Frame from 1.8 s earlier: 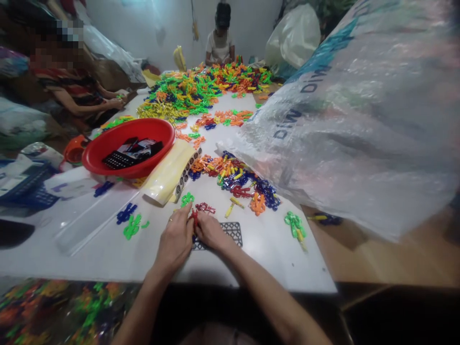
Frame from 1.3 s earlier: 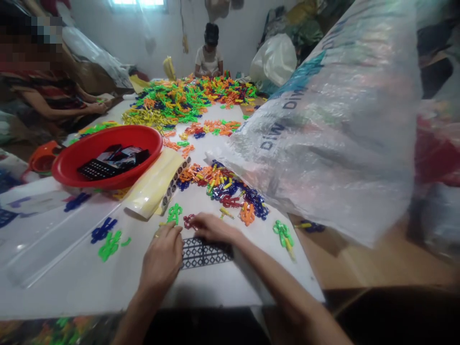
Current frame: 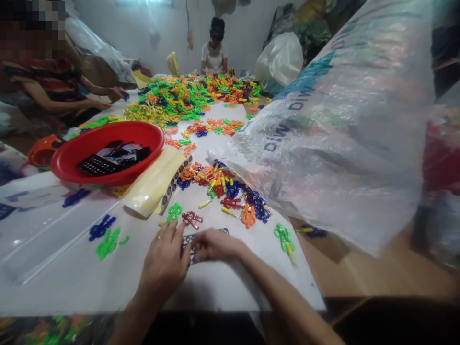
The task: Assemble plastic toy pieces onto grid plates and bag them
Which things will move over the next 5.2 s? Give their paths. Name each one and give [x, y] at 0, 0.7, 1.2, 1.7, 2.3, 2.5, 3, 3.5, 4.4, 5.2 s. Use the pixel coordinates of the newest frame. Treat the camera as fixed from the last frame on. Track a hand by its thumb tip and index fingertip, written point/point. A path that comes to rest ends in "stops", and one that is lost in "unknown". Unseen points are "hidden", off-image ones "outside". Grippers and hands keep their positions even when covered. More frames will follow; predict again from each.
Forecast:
orange toy figure: hidden [212, 177] [204, 228] [184, 245] [180, 238] hidden hidden hidden hidden hidden
orange toy figure: hidden hidden hidden hidden [207, 196] [210, 222] hidden hidden hidden hidden
orange toy figure: hidden hidden hidden hidden hidden hidden hidden hidden [211, 227] [193, 284]
left hand: [185, 240]/[184, 222] [192, 237]/[188, 221] [190, 232]/[189, 220] [186, 236]/[187, 221] [187, 233]/[184, 219] [187, 226]/[185, 213] [182, 227]/[183, 216] [182, 239]/[189, 229] [187, 228]/[185, 219] [187, 232]/[189, 225]
right hand: [199, 236]/[197, 233] [220, 189]/[219, 176] [195, 244]/[196, 250] [193, 234]/[190, 235] [204, 212]/[203, 206] [197, 236]/[199, 242] [186, 238]/[182, 237] [202, 189]/[202, 187] [223, 240]/[221, 239] [192, 263]/[194, 263]

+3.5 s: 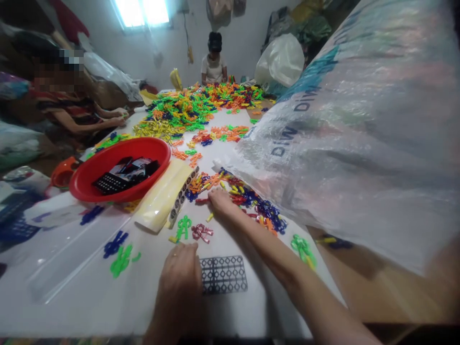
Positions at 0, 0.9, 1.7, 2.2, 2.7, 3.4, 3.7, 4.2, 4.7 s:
orange toy figure: hidden [222, 248] [205, 311] [197, 306] [199, 312] [202, 321] stops
dark red toy figure: hidden [237, 208] [237, 208] [237, 208] [229, 218] [219, 231] [218, 261] [211, 262] [206, 274]
left hand: [193, 259]/[200, 247] [197, 248]/[195, 237] [198, 252]/[200, 244] [203, 268]/[200, 241] [201, 266]/[203, 242] [205, 271]/[204, 242] [207, 252]/[205, 236] [220, 269]/[218, 242] [206, 258]/[204, 261]
right hand: [211, 202]/[211, 199] [236, 257]/[234, 256] [206, 285]/[208, 285] [202, 285]/[202, 282] [225, 204]/[223, 207] [230, 235]/[226, 226] [211, 263]/[207, 258] [211, 276]/[203, 273] [206, 271]/[199, 262]

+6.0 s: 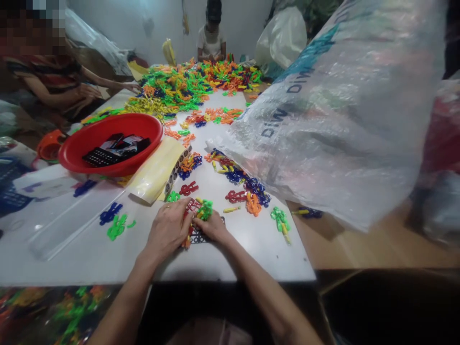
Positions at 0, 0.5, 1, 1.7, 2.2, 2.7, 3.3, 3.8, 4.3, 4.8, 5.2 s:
black grid plate: [201, 231] [201, 231] [201, 231] [201, 231] [201, 231] [188, 226] [201, 234] stops
orange toy figure: hidden [188, 162] [188, 162] [200, 175] [206, 227] hidden hidden hidden hidden [189, 246] [189, 246]
blue toy figure: hidden hidden hidden [192, 178] [192, 178] [192, 178] [198, 180] [182, 223] hidden hidden hidden
blue toy figure: hidden hidden hidden hidden [213, 183] [213, 183] [213, 183] [213, 183] [214, 184] [214, 186] [196, 224]
left hand: [194, 211]/[193, 198] [199, 214]/[195, 198] [191, 219]/[196, 210] [184, 219]/[187, 210] [183, 212]/[184, 203] [183, 224]/[182, 205] [185, 221]/[182, 205] [190, 223]/[185, 202] [195, 225]/[197, 213] [196, 207]/[194, 195] [193, 204]/[193, 196]
right hand: [197, 216]/[198, 218] [195, 218]/[191, 216] [195, 200]/[192, 201] [210, 177]/[207, 172] [193, 239]/[192, 240] unknown

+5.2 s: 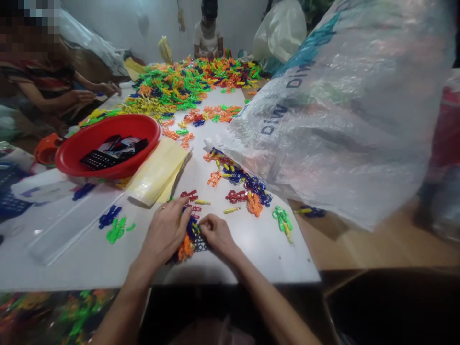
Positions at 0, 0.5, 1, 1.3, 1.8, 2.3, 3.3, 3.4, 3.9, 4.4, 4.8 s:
blue toy figure: [193, 227] [181, 207] [204, 208] [198, 217] [199, 222] [191, 222] [186, 221] stops
orange toy figure: [214, 178] [214, 178] [214, 178] [214, 178] [214, 178] [214, 178] [205, 180] [209, 180] [207, 168] [210, 191] [215, 200]
yellow plastic peg: hidden hidden [213, 189] [213, 189] [213, 189] [213, 189] [220, 181] [221, 184] [218, 193] [223, 200] [225, 212]
left hand: [188, 207]/[189, 198] [178, 213]/[178, 203] [190, 227]/[188, 222] [194, 215]/[193, 204] [200, 219]/[202, 212] [199, 219]/[199, 213] [197, 188]/[201, 181] [204, 181]/[211, 172] [214, 172]/[209, 172] [220, 190]/[212, 190] [220, 199]/[213, 197]
right hand: [205, 224]/[201, 223] [190, 213]/[188, 210] [210, 222]/[204, 212] [205, 226]/[200, 217] [202, 225]/[194, 221] [196, 229]/[195, 228] [220, 186]/[219, 188] [221, 189]/[219, 187] [221, 200]/[220, 195] [224, 205]/[224, 207] [228, 214]/[232, 213]

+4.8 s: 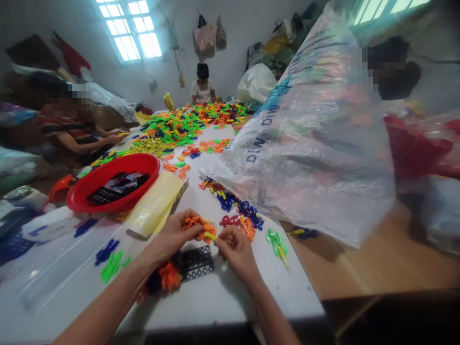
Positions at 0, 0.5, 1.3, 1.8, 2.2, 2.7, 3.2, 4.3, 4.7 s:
orange toy figure: [199, 226] [207, 270] [187, 268] [187, 268] [187, 268] [187, 268] hidden hidden hidden
yellow plastic peg: [210, 237] [199, 273] hidden hidden hidden hidden hidden hidden hidden
dark red toy figure: [230, 220] [230, 220] [226, 219] [228, 213] [231, 206] [222, 219] [225, 220] [190, 253] [196, 256]
yellow plastic peg: hidden [203, 222] [203, 222] [201, 210] [200, 198] [204, 223] [206, 226] hidden hidden
left hand: [205, 225]/[200, 224] [184, 245]/[184, 226] [194, 260]/[193, 240] [204, 223]/[208, 219] [206, 203]/[206, 198] [213, 226]/[207, 218] [210, 225]/[203, 211] [196, 254]/[191, 235] [202, 259]/[193, 236]
right hand: [213, 239]/[219, 239] [196, 273]/[197, 272] [225, 229]/[223, 225] [219, 221]/[218, 220] [227, 203]/[233, 190] [224, 217]/[227, 207] [219, 223]/[225, 206] [195, 259]/[194, 260] [194, 266]/[194, 267]

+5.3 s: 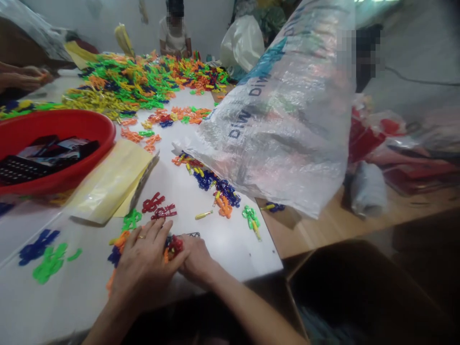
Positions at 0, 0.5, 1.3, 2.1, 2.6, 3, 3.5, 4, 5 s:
black grid plate: [181, 244] [181, 244] [181, 244] [181, 244] [181, 244] [181, 244] [181, 244] [181, 244] [169, 244]
dark red toy figure: [175, 244] [187, 244] hidden hidden hidden hidden hidden hidden hidden
green toy figure: [251, 217] [252, 216] [198, 236] [183, 226] [173, 241] [173, 241] hidden hidden hidden
blue toy figure: hidden hidden hidden hidden [195, 196] [198, 194] [196, 239] hidden hidden
orange toy figure: [224, 205] [224, 205] [224, 205] [224, 205] [212, 226] [217, 237] stops
left hand: [183, 245]/[170, 220] [192, 244]/[193, 226] [188, 233]/[193, 217] [186, 224]/[185, 222] [176, 239]/[180, 234] [174, 240]/[177, 233] [170, 231]/[175, 227] [169, 240]/[168, 221] [165, 227]/[168, 216]
right hand: [171, 251]/[172, 248] [249, 233]/[250, 219] [192, 241]/[192, 240] [187, 233]/[183, 228] [204, 199]/[204, 195] [208, 201]/[203, 192] [178, 262]/[178, 262] [171, 257]/[169, 250] [188, 228]/[186, 221]

